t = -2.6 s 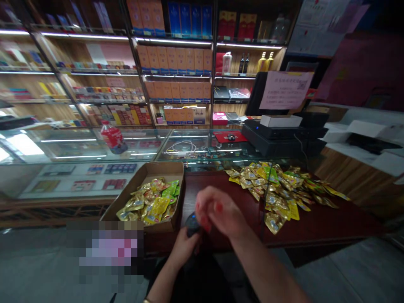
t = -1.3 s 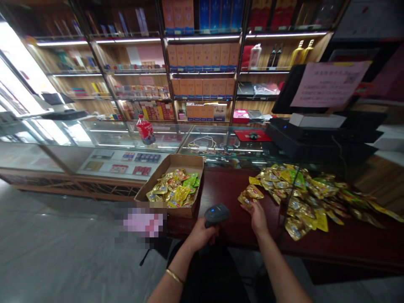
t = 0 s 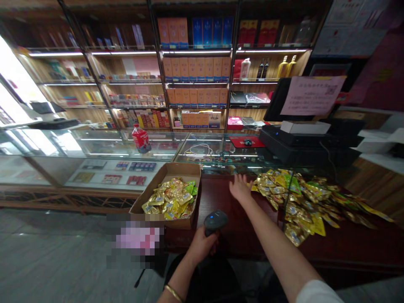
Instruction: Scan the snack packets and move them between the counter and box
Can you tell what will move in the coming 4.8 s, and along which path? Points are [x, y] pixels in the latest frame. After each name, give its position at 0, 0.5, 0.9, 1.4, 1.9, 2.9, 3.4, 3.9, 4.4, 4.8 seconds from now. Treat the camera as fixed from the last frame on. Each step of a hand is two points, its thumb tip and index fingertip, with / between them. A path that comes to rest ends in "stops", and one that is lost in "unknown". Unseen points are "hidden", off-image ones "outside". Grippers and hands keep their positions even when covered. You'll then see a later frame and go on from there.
gold foil snack packet: hidden [244, 195] [236, 191] [214, 189] [239, 194] [240, 198] hidden hidden hidden hidden
small yellow snack packet: [254, 188] [236, 204] [232, 207] [232, 207] [232, 207] [232, 207] [232, 207] [233, 205] [239, 205] [239, 205]
right hand: [229, 181]/[232, 174] [239, 206]/[235, 203] [242, 195]/[243, 190] [215, 191]/[219, 180] [241, 198]/[240, 195] [243, 199]/[240, 198] [218, 186]/[215, 179] [233, 208]/[232, 200] [237, 207]/[240, 200] [235, 208]/[240, 201]

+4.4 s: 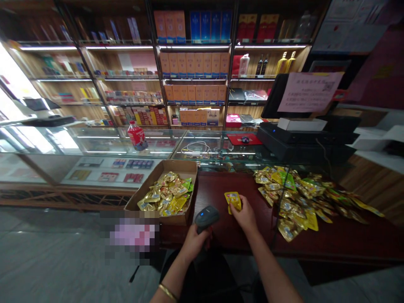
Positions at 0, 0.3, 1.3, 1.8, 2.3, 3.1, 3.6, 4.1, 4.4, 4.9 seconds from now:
gold foil snack packet: hidden hidden hidden [248, 194] [244, 201] [245, 201] [243, 198] [239, 198] [193, 170] hidden
right hand: [232, 204]/[236, 197] [231, 204]/[235, 198] [231, 171]/[235, 165] [242, 200]/[245, 200] [241, 204]/[248, 195] [250, 201]/[251, 196] [248, 200]/[249, 195] [243, 196]/[245, 192] [206, 170]/[205, 166] [248, 190]/[260, 183]

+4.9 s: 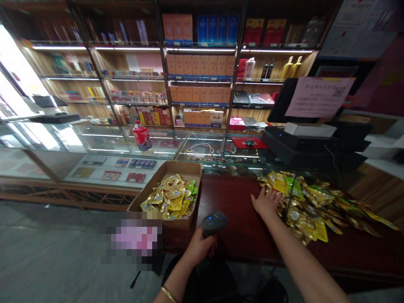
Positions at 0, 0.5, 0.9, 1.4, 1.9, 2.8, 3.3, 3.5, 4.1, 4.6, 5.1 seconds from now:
yellow snack packet: hidden [247, 195] [247, 190] [241, 209] [227, 192] hidden hidden hidden hidden hidden hidden
gold foil snack packet: hidden [241, 208] [253, 223] [253, 223] [253, 223] [243, 211] [245, 208] [244, 209] [239, 210] stops
right hand: [253, 195]/[265, 189] [247, 203]/[248, 198] [246, 196]/[247, 187] [244, 217]/[248, 200] [224, 197]/[234, 179] [245, 213]/[247, 202] [244, 215]/[248, 200] [242, 215]/[247, 200] [242, 215]/[244, 201] stops

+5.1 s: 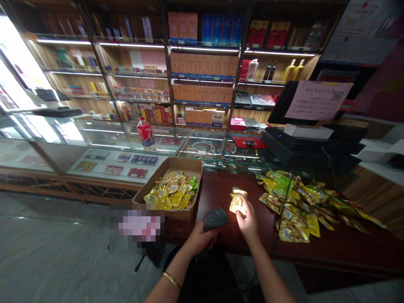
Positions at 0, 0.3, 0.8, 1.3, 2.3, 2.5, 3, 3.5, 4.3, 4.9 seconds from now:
dark gray handheld barcode scanner: [215, 219] [216, 218] [215, 216] [216, 215] [216, 216] [213, 217] [213, 215] stops
gold foil snack packet: [238, 201] [238, 201] [235, 199] [234, 200] [233, 200] [226, 209] [236, 208] [239, 204] hidden hidden
gold foil snack packet: hidden hidden hidden hidden hidden hidden hidden hidden [265, 197] [239, 205]
left hand: [220, 231]/[216, 237] [220, 230]/[217, 234] [220, 227]/[218, 231] [219, 227]/[217, 234] [218, 231]/[216, 233] [217, 230]/[216, 232] [217, 228]/[215, 231] [216, 226]/[214, 235] [217, 223]/[214, 227] [218, 225]/[216, 227]
right hand: [239, 210]/[241, 196] [239, 210]/[241, 196] [237, 210]/[237, 196] [236, 211]/[239, 197] [235, 206]/[237, 199] [238, 214]/[234, 205] [236, 211]/[238, 207] [241, 209]/[243, 206] [257, 194]/[269, 190] [238, 209]/[243, 197]

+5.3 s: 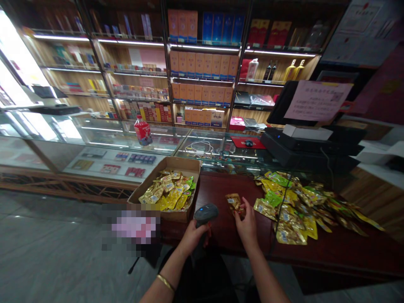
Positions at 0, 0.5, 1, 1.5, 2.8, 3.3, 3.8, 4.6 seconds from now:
gold foil snack packet: [235, 203] [233, 202] [220, 180] hidden hidden hidden hidden hidden
gold foil snack packet: [264, 209] [264, 209] [264, 209] [262, 204] [235, 207] [240, 204] hidden hidden
green snack packet: [273, 199] [273, 199] [273, 199] [273, 199] [273, 199] [273, 199] [273, 199] [236, 204]
right hand: [238, 211]/[242, 198] [237, 211]/[241, 198] [221, 187]/[230, 175] [258, 210]/[262, 202] [238, 212]/[237, 201] [241, 210]/[244, 203] [215, 176]/[218, 169] [237, 208]/[241, 197]

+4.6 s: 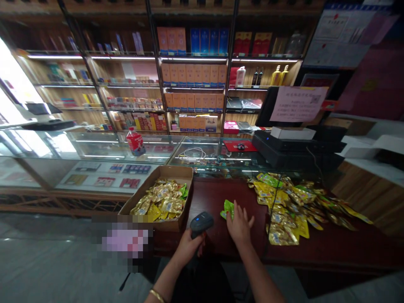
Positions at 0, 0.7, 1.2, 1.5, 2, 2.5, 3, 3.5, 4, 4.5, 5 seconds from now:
gold foil snack packet: hidden hidden hidden hidden hidden [239, 203] [227, 209] [232, 213] [219, 204] hidden hidden
yellow snack packet: hidden hidden hidden hidden hidden [252, 197] [252, 197] [252, 197] [252, 197] [252, 197] [236, 208]
right hand: [231, 213]/[234, 202] [232, 215]/[235, 200] [236, 215]/[237, 201] [235, 211]/[243, 199] [209, 184]/[215, 174] [232, 211]/[238, 202] [233, 212]/[234, 206] [238, 211]/[235, 203] [225, 198]/[224, 193] [226, 185]/[234, 179] [236, 210]/[238, 198]

